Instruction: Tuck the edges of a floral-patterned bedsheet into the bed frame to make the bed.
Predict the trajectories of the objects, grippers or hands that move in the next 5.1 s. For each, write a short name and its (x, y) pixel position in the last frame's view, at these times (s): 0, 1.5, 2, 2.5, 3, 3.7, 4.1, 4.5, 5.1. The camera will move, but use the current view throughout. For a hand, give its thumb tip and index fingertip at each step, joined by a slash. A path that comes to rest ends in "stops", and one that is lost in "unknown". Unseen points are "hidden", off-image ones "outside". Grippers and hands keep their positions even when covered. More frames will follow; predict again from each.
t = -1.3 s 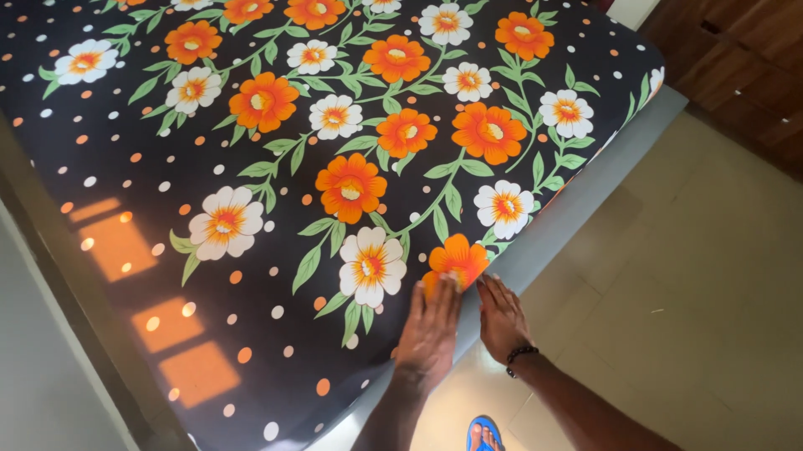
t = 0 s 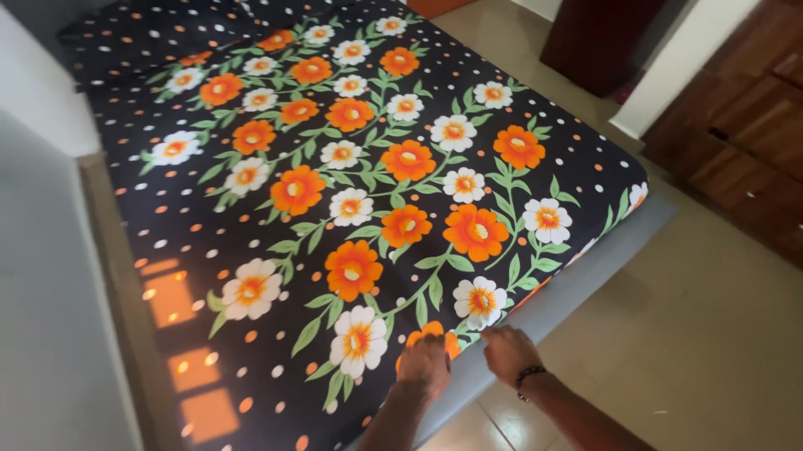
left hand: (448, 357)/(439, 348) (471, 289)/(476, 256) (474, 255)/(484, 226) (604, 187)/(608, 166) (717, 161)/(713, 139) (751, 108)/(751, 82) (738, 71)/(735, 57) (749, 45)/(739, 36) (758, 20)/(744, 15)
right hand: (489, 353)/(485, 343) (600, 301)/(603, 276) (619, 297)/(628, 272) (753, 216)/(758, 191) outside outside outside outside outside

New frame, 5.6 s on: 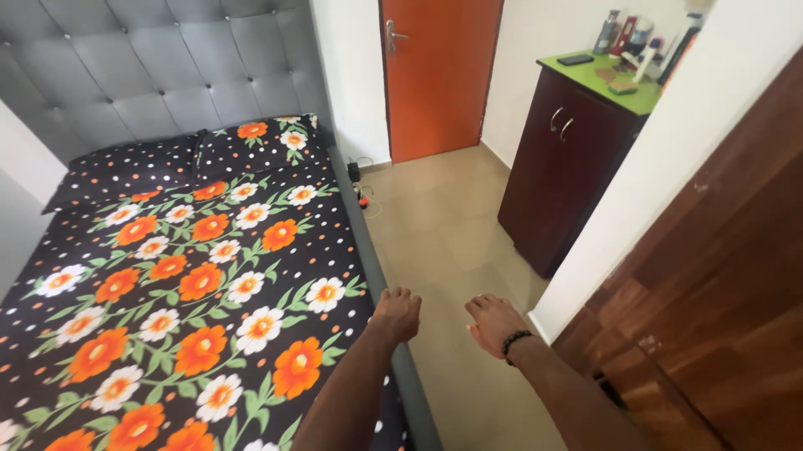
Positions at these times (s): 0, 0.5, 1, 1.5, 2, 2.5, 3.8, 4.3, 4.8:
left hand: (412, 319)/(412, 307) (411, 283)/(411, 271) (407, 274)/(400, 266) (428, 284)/(412, 276) (417, 283)/(398, 278) (383, 277)/(365, 274) (405, 276)/(393, 283) (398, 275)/(384, 281) (391, 266)/(378, 273)
right hand: (473, 328)/(471, 310) (465, 275)/(461, 261) (458, 250)/(452, 242) (461, 246)/(448, 237) (447, 238)/(432, 230) (417, 228)/(405, 222) (399, 242)/(386, 245) (392, 242)/(378, 243) (384, 232)/(371, 233)

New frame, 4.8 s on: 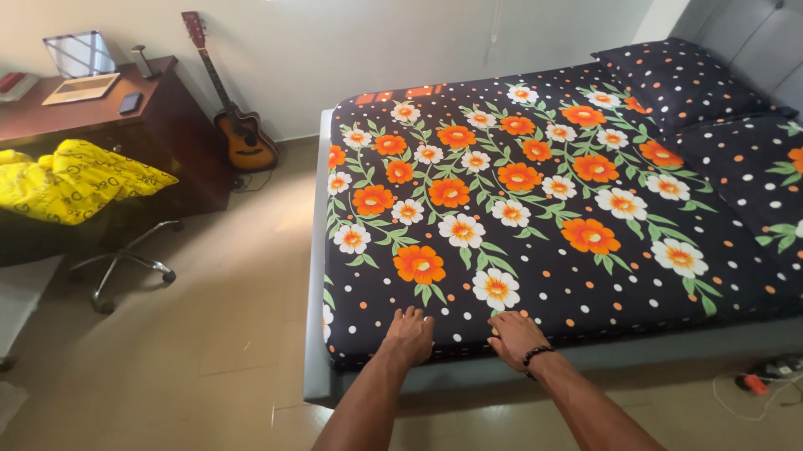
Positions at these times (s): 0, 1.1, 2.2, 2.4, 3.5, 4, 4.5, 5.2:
black floral bedsheet: (502, 190) (502, 190) (502, 190) (502, 190) (515, 226) (524, 232) (549, 270) (542, 259)
left hand: (431, 343)/(426, 327) (493, 359)/(488, 345) (564, 375)/(555, 362) (564, 375)/(556, 362) (532, 363)/(519, 346) (541, 364)/(521, 349) (562, 348)/(556, 346) (550, 340)/(543, 303)
right hand: (492, 342)/(494, 324) (558, 348)/(552, 334) (599, 363)/(588, 342) (596, 365)/(585, 344) (562, 358)/(539, 340) (555, 361)/(549, 355) (565, 342)/(570, 327) (568, 327)/(562, 302)

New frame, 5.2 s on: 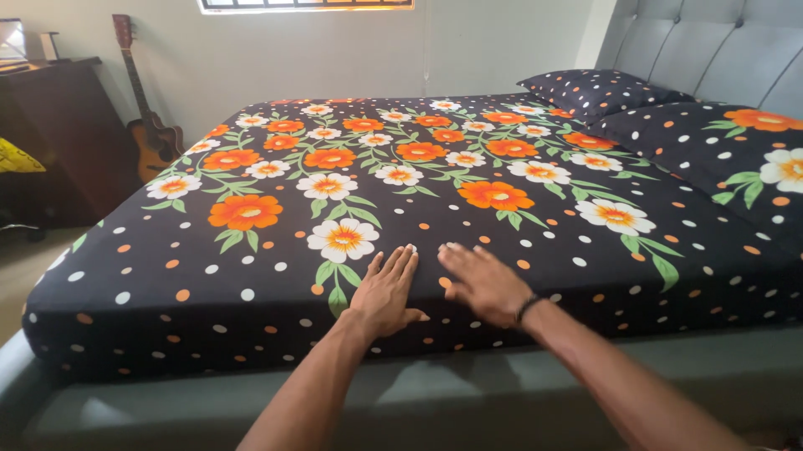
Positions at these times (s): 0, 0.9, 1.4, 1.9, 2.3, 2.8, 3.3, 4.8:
left hand: (424, 318)/(412, 254) (426, 319)/(407, 249) (426, 318)/(408, 250) (423, 318)/(408, 249) (423, 319)/(406, 249) (382, 325)/(382, 261) (330, 330)/(319, 277) (316, 386)/(329, 372)
right hand: (451, 291)/(445, 257) (451, 295)/(442, 258) (471, 272)/(455, 263) (470, 280)/(455, 282) (441, 254)/(446, 233) (424, 323)/(405, 287) (385, 337)/(362, 311) (326, 379)/(333, 378)

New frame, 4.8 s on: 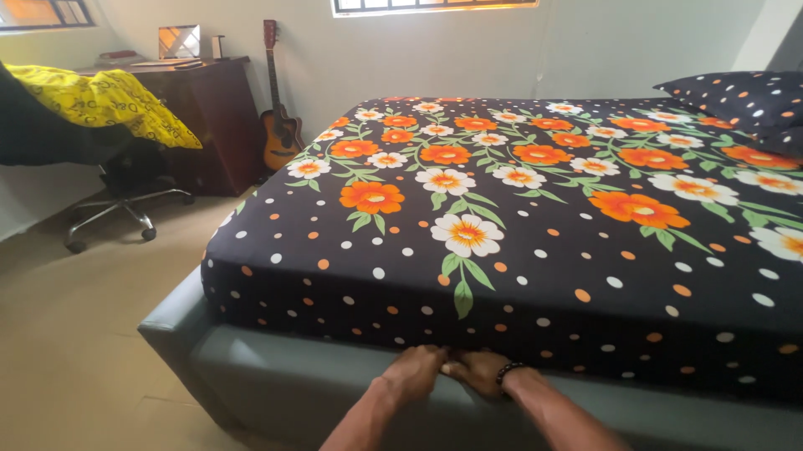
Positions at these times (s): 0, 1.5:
left hand: (433, 372)/(445, 361) (357, 354)/(365, 320)
right hand: (445, 367)/(446, 368) (424, 342)/(392, 319)

